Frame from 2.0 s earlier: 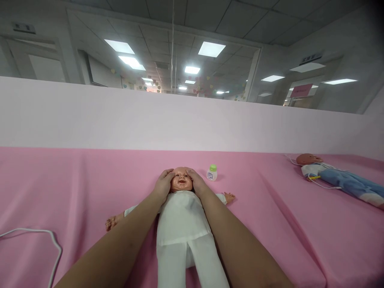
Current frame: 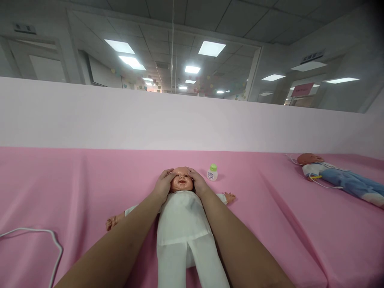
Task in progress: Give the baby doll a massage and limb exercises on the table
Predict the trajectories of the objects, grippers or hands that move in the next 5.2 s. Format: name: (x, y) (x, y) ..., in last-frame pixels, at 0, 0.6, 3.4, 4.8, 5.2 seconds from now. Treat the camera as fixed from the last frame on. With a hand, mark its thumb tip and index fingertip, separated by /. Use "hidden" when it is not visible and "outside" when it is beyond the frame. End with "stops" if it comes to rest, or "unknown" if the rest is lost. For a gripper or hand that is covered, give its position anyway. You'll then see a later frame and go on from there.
left hand: (176, 172)/(175, 171) (175, 172)/(175, 171) (169, 170)/(170, 175) (131, 214)/(120, 214) (130, 197)/(124, 199)
right hand: (186, 173)/(185, 167) (187, 170)/(184, 168) (186, 173)/(187, 169) (222, 202)/(228, 198) (224, 183)/(225, 183)

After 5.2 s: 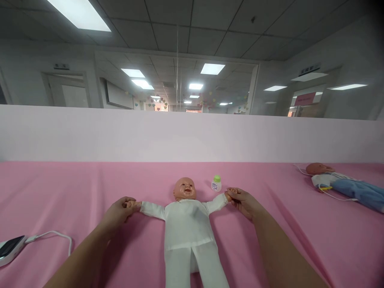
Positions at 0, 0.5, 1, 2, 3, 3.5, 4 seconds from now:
baby doll in white onesie: (189, 232) (190, 233) (190, 232) (186, 223) stops
left hand: (143, 204)/(137, 206) (141, 202)/(140, 203) (141, 203)/(140, 202) (139, 199)/(135, 196) (139, 200)/(136, 202) stops
right hand: (227, 192)/(229, 193) (225, 192)/(225, 194) (226, 193)/(225, 194) (223, 191)/(224, 189) (221, 192)/(222, 194) (220, 197)/(221, 192) (220, 192)/(221, 195)

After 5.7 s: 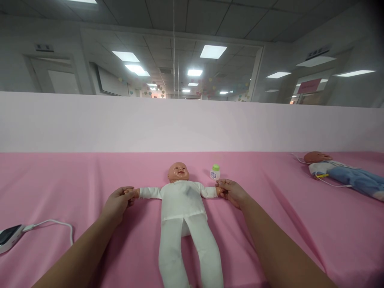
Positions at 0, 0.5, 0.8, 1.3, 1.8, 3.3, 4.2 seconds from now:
left hand: (139, 192)/(134, 192) (140, 191)/(133, 192) (140, 190)/(133, 193) (144, 187)/(142, 183) (167, 187)/(169, 183) (167, 188)/(168, 185) (146, 186)/(144, 185)
right hand: (217, 183)/(218, 183) (217, 182)/(218, 184) (217, 184)/(218, 182) (217, 176)/(216, 174) (208, 179)/(208, 172) (201, 185)/(201, 177) (216, 182)/(217, 181)

